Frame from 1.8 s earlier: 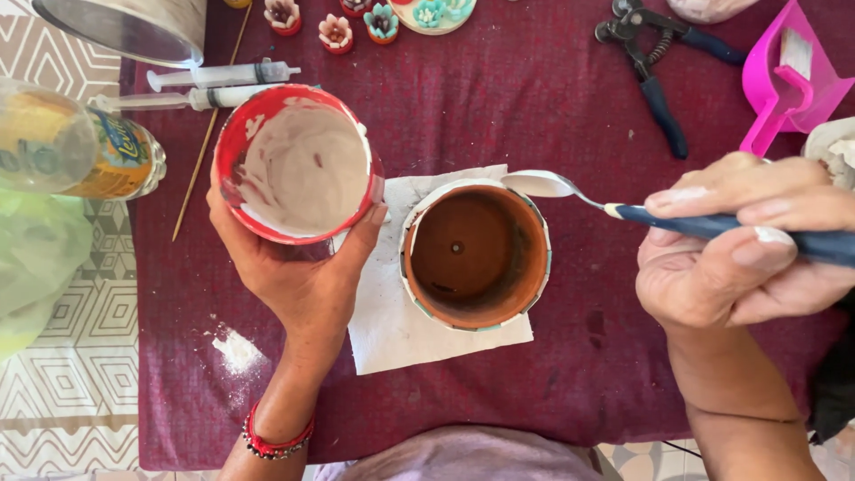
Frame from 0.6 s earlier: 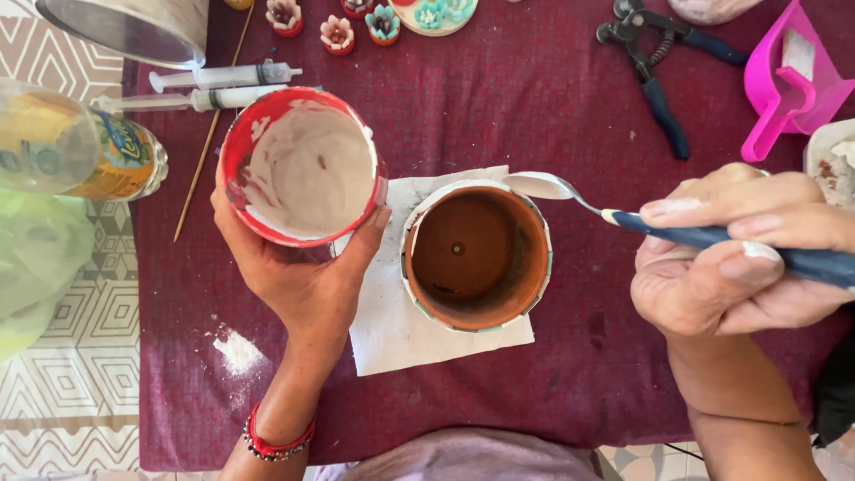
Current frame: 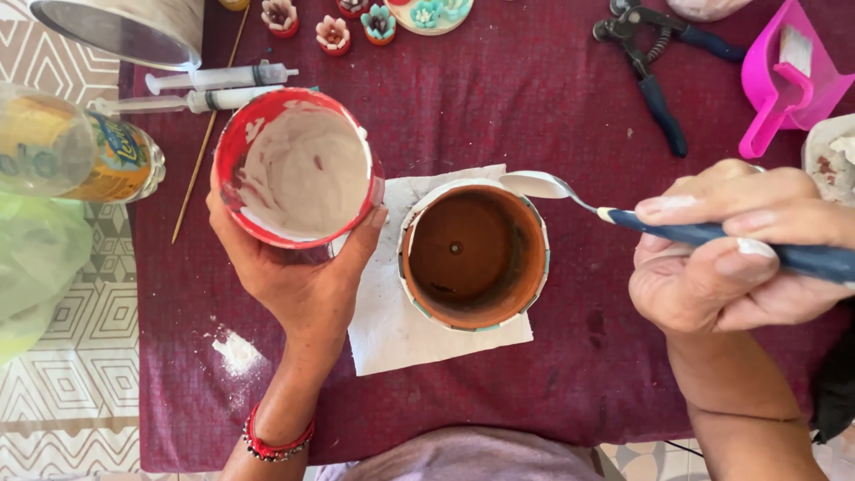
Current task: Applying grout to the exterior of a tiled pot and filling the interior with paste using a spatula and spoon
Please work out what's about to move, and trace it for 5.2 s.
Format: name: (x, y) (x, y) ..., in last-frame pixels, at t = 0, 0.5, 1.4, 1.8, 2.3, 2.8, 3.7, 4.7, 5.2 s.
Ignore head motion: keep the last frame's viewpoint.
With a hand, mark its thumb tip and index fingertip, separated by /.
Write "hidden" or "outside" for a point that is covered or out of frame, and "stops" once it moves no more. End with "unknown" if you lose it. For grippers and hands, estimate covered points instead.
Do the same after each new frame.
spoon with blue handle: (672, 228) (680, 235) (685, 248) (690, 255) (689, 255) (694, 261) (695, 263) (696, 254) (691, 247)
right hand: (751, 232)/(757, 212) (737, 240)/(775, 212) (736, 253)/(799, 226) (730, 243)/(761, 229) (728, 247)/(766, 233) (738, 245)/(750, 235) (726, 251)/(788, 237) (737, 249)/(779, 235) (723, 252)/(771, 226)

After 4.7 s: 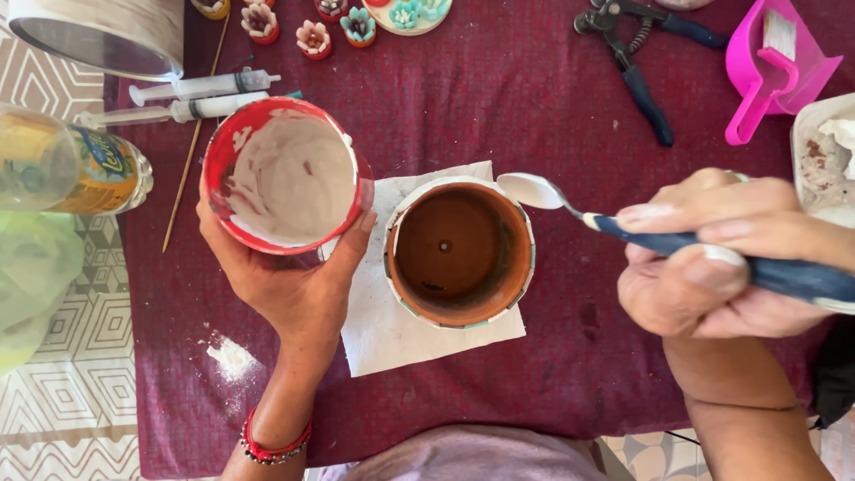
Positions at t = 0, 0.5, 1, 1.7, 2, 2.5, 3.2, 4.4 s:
red tub of white paste: (286, 175) (290, 175) (291, 174) (292, 174) (292, 175) (293, 173) (291, 174) (312, 200)
spoon with blue handle: (671, 242) (664, 235) (657, 219) (659, 209) (634, 201) (607, 191) (596, 187) (634, 178)
left hand: (370, 202)/(217, 168) (372, 206)/(220, 168) (374, 204)/(223, 167) (375, 204)/(226, 168) (373, 209)/(226, 167) (370, 212)/(218, 164) (369, 213)/(215, 166) (362, 218)/(207, 193)
right hand: (710, 235)/(750, 219) (694, 239)/(740, 211) (683, 218)/(713, 202) (690, 209)/(712, 189) (666, 200)/(681, 188) (651, 195)/(666, 176) (639, 187)/(661, 167) (801, 202)/(690, 207)

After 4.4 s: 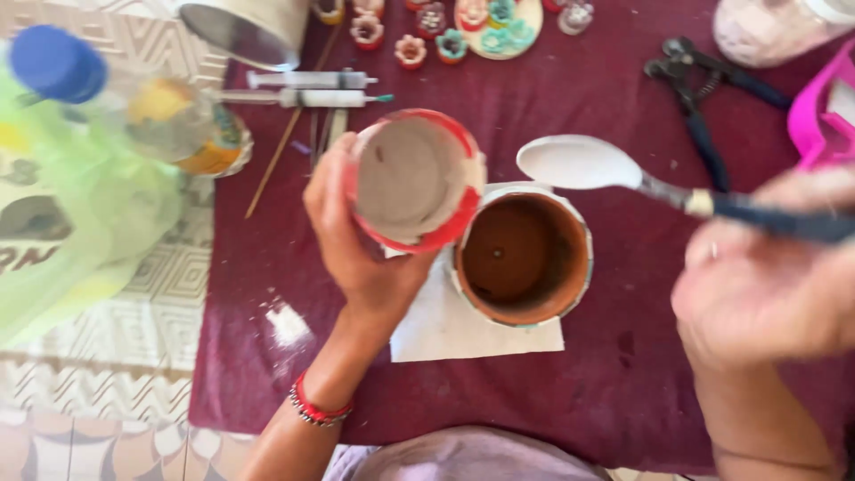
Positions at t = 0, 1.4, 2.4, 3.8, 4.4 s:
red tub of white paste: (415, 182) (428, 194) (389, 153) stops
spoon with blue handle: (708, 204) (589, 240) (768, 243) (747, 235) (743, 228)
left hand: (449, 206)/(339, 161) (438, 231)/(393, 187) (441, 190)/(317, 149) (444, 195)/(324, 151) (449, 196)/(325, 153)
right hand: outside/(758, 238) (687, 259)/(675, 240) outside outside/(847, 230) outside/(843, 221)

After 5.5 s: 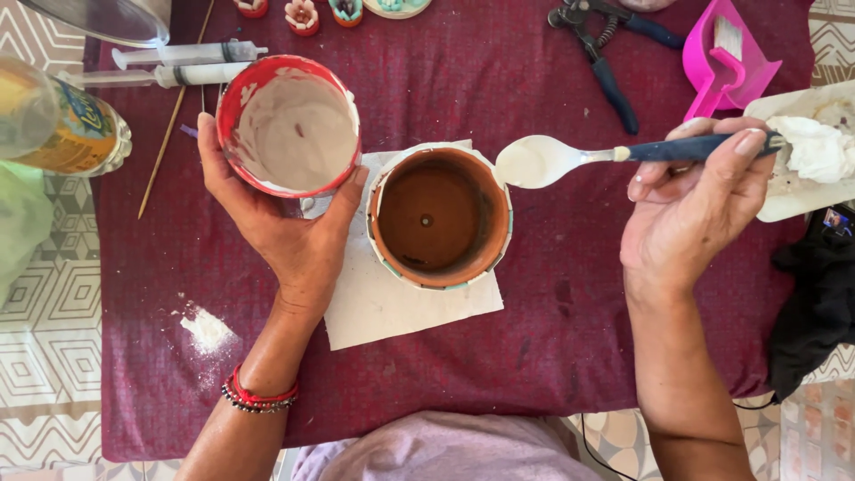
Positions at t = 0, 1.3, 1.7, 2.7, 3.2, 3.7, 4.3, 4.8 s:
spoon with blue handle: (641, 152) (657, 175) (661, 183) (663, 203) (653, 213) (646, 215) (633, 224) (630, 227)
right hand: (753, 137)/(717, 132) (782, 154)/(736, 146) (787, 159)/(738, 149) (788, 172)/(738, 160) (776, 174)/(726, 168) (763, 179)/(711, 174) (737, 188)/(691, 182) (735, 193)/(690, 187)

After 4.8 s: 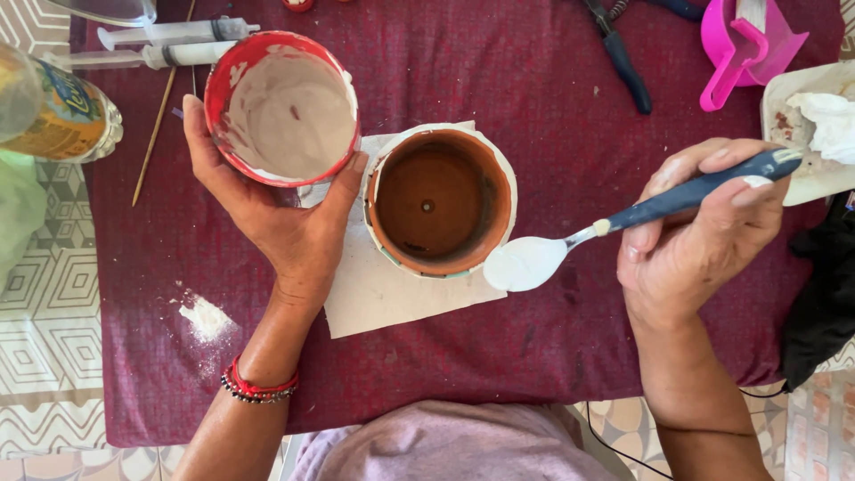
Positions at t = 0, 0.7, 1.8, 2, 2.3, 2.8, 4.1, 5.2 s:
spoon with blue handle: (640, 214) (648, 202) (673, 176) (676, 172) (671, 235) (628, 360) (614, 320) (619, 307)
right hand: (758, 176)/(706, 170) (767, 163)/(720, 159) (802, 142)/(751, 130) (807, 145)/(756, 129) (823, 239)/(747, 218) (692, 369)/(735, 371) (684, 325)/(703, 326) (659, 330)/(726, 337)

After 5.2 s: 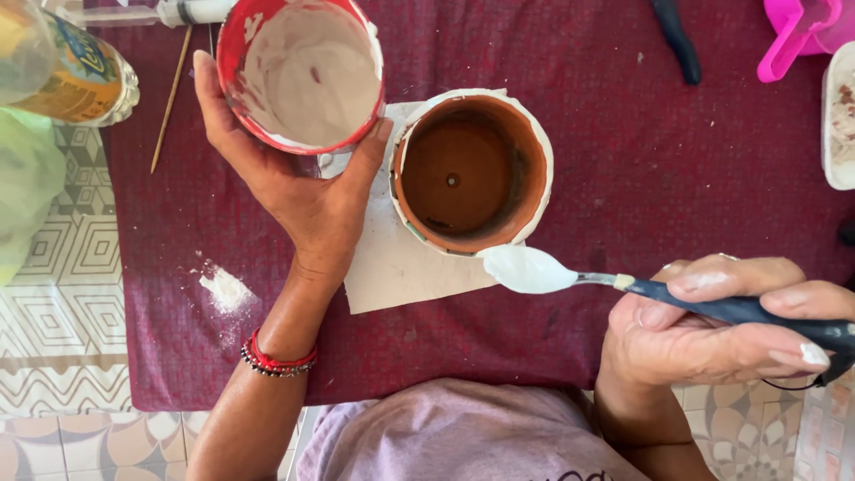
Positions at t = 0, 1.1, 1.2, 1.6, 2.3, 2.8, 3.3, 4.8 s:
spoon with blue handle: (665, 294) (702, 311) (705, 316) (599, 375) (599, 329) (598, 327) (618, 324) (590, 362)
right hand: (709, 320)/(792, 331) (846, 398)/(764, 337) (848, 404)/(749, 355) (636, 406)/(693, 435) (689, 411)/(739, 352) (700, 394)/(707, 347) (719, 392)/(749, 336) (679, 464)/(673, 371)

